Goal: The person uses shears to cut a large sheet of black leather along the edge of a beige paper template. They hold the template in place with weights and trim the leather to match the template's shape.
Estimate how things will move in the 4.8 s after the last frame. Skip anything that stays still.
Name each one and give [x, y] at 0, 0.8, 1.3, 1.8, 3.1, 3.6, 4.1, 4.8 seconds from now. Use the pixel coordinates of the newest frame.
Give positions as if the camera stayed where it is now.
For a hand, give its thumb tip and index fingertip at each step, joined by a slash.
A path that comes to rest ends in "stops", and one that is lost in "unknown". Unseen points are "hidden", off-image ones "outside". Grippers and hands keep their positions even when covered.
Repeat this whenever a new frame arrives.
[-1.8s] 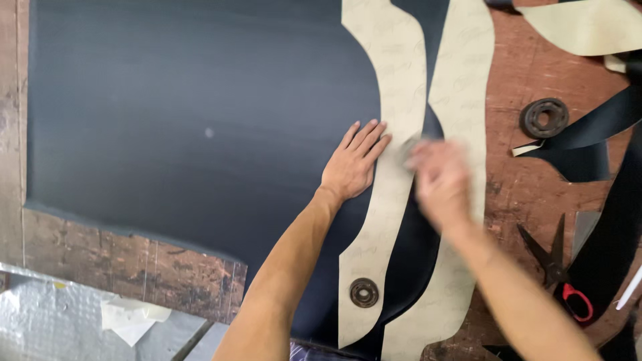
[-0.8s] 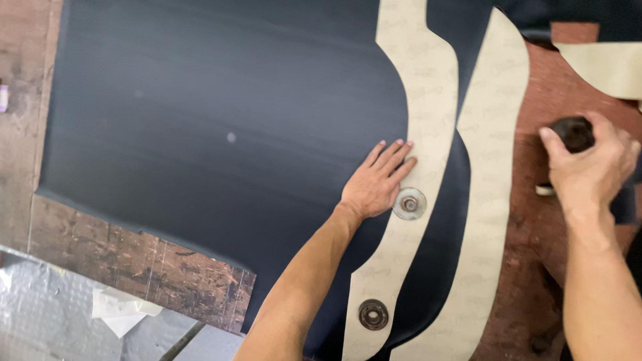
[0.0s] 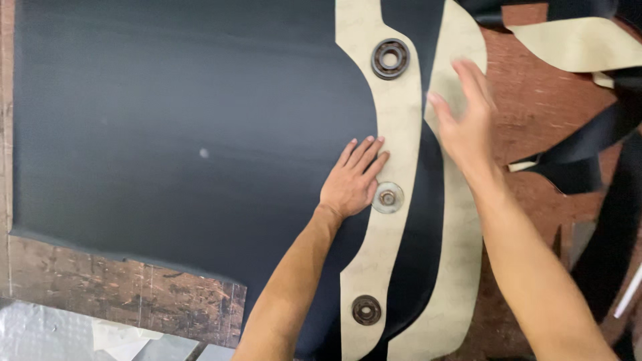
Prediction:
white marking pen: [629, 292] [629, 292] [641, 276] outside outside outside [515, 347] outside
curved cut leather piece with beige backing: [461, 201] [461, 201] [489, 297] [482, 302] outside outside [480, 278] [501, 299]
left hand: [374, 180]/[387, 152] [463, 300]/[460, 281] [454, 348]/[446, 320] [396, 297]/[394, 283] outside/[442, 334] [418, 357]/[445, 322] [465, 265]/[455, 227] [505, 277]/[489, 228]
right hand: [433, 103]/[451, 70] [591, 311]/[604, 304] [614, 265]/[626, 258] [535, 322]/[527, 322] outside outside/[456, 356] [479, 285]/[491, 276] [541, 330]/[551, 314]

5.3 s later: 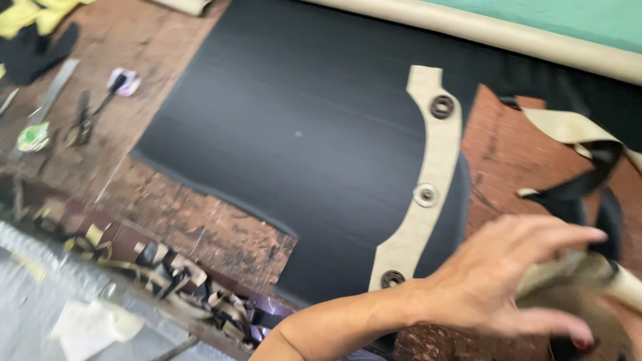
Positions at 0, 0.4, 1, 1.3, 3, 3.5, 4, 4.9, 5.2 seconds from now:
white marking pen: [419, 203] [415, 193] [409, 177] [311, 206] hidden hidden hidden [429, 207] [442, 253]
curved cut leather piece with beige backing: [572, 286] [513, 318] [331, 248] [230, 231] hidden hidden hidden hidden hidden
left hand: [564, 334]/[575, 255] outside/[485, 336] [264, 329]/[264, 284] [179, 280]/[174, 224] [198, 172]/[188, 151] [205, 169]/[199, 149] [184, 181]/[173, 160] [196, 147]/[190, 129] [202, 136]/[195, 118]
right hand: [551, 286]/[565, 273] [513, 283]/[523, 273] [361, 211]/[369, 198] [293, 243]/[292, 239] [229, 80]/[235, 76] unknown

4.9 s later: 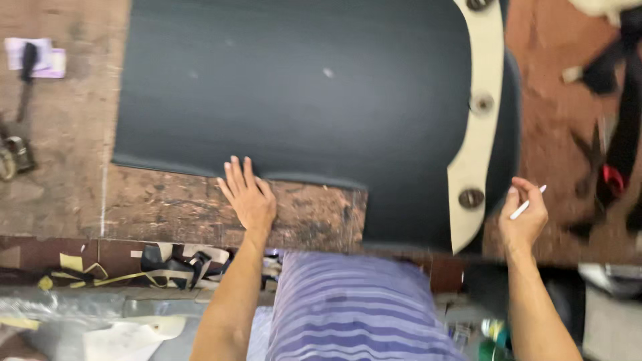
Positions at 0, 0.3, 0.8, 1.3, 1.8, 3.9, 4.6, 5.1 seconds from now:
white marking pen: [528, 203] [535, 243] [558, 206] [559, 164] [599, 117] stops
shears with red and black handles: [596, 167] [596, 167] [596, 167] [596, 167] outside [515, 244] stops
left hand: [258, 180]/[245, 159] [261, 165]/[249, 145] [365, 186]/[357, 164] [373, 217]/[361, 196] [331, 279]/[312, 271] [522, 59]/[521, 54] [502, 191]/[511, 194] [497, 191]/[503, 198]
right hand: [512, 188]/[515, 179] [528, 228]/[535, 222] [555, 204]/[560, 189] [589, 177]/[580, 153] [609, 223]/[628, 209] [501, 282]/[495, 271] [508, 282]/[497, 268] [503, 280]/[495, 269]

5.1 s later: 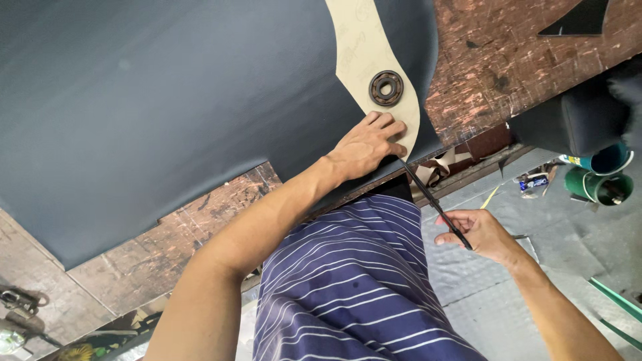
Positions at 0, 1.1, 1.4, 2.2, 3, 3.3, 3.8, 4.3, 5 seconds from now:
shears with red and black handles: [436, 206] [427, 204] [432, 208] [421, 183] [412, 174] [408, 176] [397, 167] [391, 157] [387, 229]
left hand: [388, 153]/[403, 156] [387, 154]/[403, 149] [423, 165]/[420, 147] [427, 183]/[423, 165] [430, 181]/[432, 158] [435, 176]/[435, 162] [436, 169]/[439, 157] [435, 168]/[439, 153] [402, 169]/[417, 157]
right hand: [437, 242]/[436, 223] [425, 237]/[424, 221] [421, 228]/[420, 213] [418, 218]/[419, 208] [421, 207]/[422, 207] [411, 210]/[414, 205] [406, 199]/[408, 189] [406, 191]/[405, 182] [377, 254]/[381, 243]

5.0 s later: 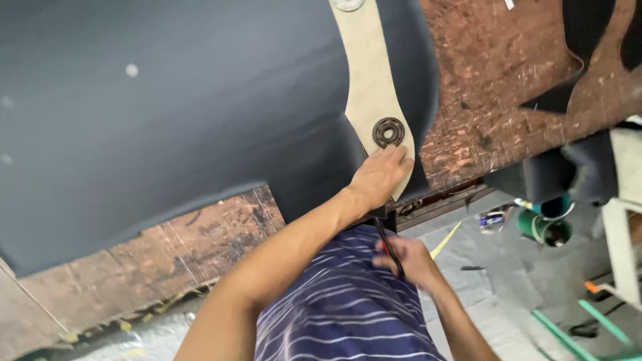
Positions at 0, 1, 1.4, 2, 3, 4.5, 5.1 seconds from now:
shears with red and black handles: [384, 239] [394, 225] [392, 224] [398, 217] [407, 210] [417, 199] [424, 197]
left hand: [395, 179]/[409, 167] [403, 175]/[411, 154] [402, 175]/[410, 154] [402, 174]/[411, 154] [400, 175]/[409, 156] [395, 180]/[404, 162] [395, 179]/[405, 163]
right hand: [376, 263]/[380, 253] [371, 245]/[375, 239] [368, 243]/[373, 239] [373, 239]/[379, 236] [385, 236]/[392, 230] [402, 227]/[408, 220] [410, 224]/[415, 218]

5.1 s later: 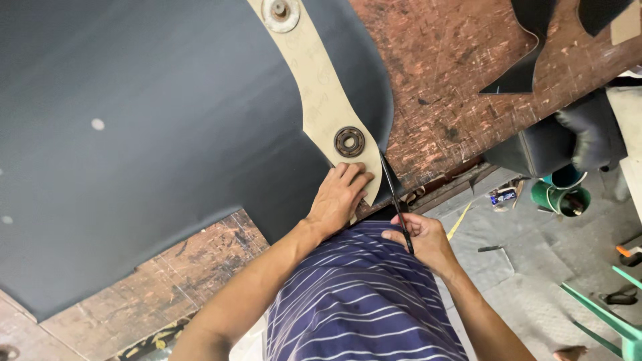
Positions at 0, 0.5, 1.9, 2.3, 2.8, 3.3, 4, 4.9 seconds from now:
shears with red and black handles: [397, 206] [398, 199] [404, 189] [404, 186] [401, 186] [398, 182] [390, 171] [384, 170]
left hand: [364, 192]/[372, 175] [360, 198]/[369, 174] [365, 177]/[354, 127] [371, 175]/[358, 136] [351, 136]/[345, 101] [356, 140]/[352, 92] [356, 148]/[344, 82] [357, 146]/[346, 80]
right hand: [385, 234]/[390, 227] [386, 226]/[390, 217] [398, 221]/[404, 214] [395, 216]/[403, 208] [391, 213]/[399, 205] [386, 213]/[393, 203] [379, 208]/[386, 195] [370, 203]/[377, 195]

